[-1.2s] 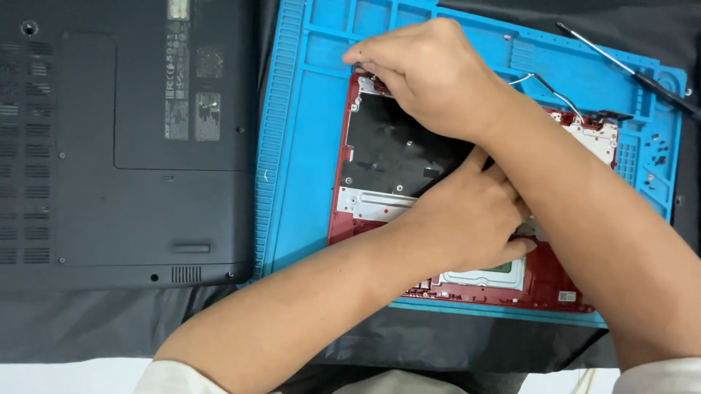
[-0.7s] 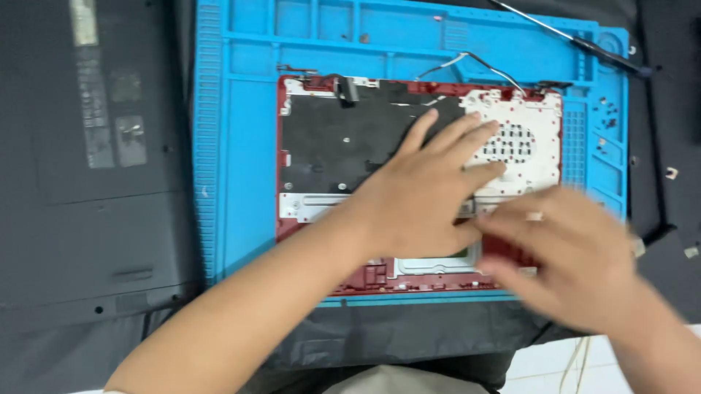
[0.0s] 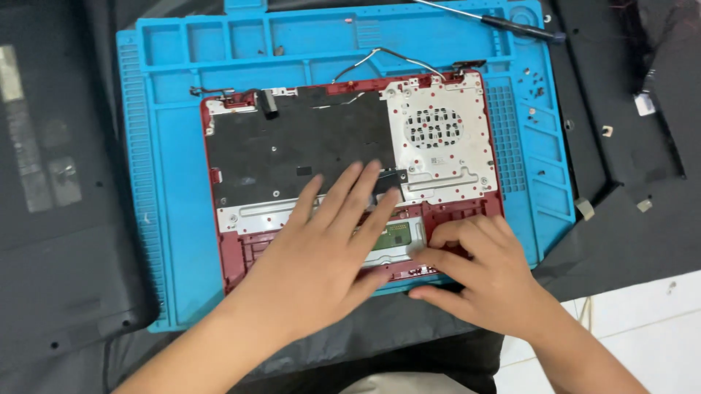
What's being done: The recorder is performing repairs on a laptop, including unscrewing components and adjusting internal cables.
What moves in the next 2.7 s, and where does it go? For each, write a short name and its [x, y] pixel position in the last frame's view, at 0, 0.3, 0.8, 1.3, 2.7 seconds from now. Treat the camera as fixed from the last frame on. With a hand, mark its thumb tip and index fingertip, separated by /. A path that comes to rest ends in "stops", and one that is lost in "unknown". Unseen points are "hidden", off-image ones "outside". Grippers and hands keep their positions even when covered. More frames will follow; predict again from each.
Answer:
left hand: [384, 273]/[388, 194] [362, 294]/[359, 260] [336, 294]/[342, 268] [337, 289]/[340, 272] [343, 292]/[352, 268]
right hand: [417, 294]/[419, 256] [430, 274]/[436, 257] [428, 272]/[440, 249] [456, 269]/[460, 251] [406, 282]/[409, 248]

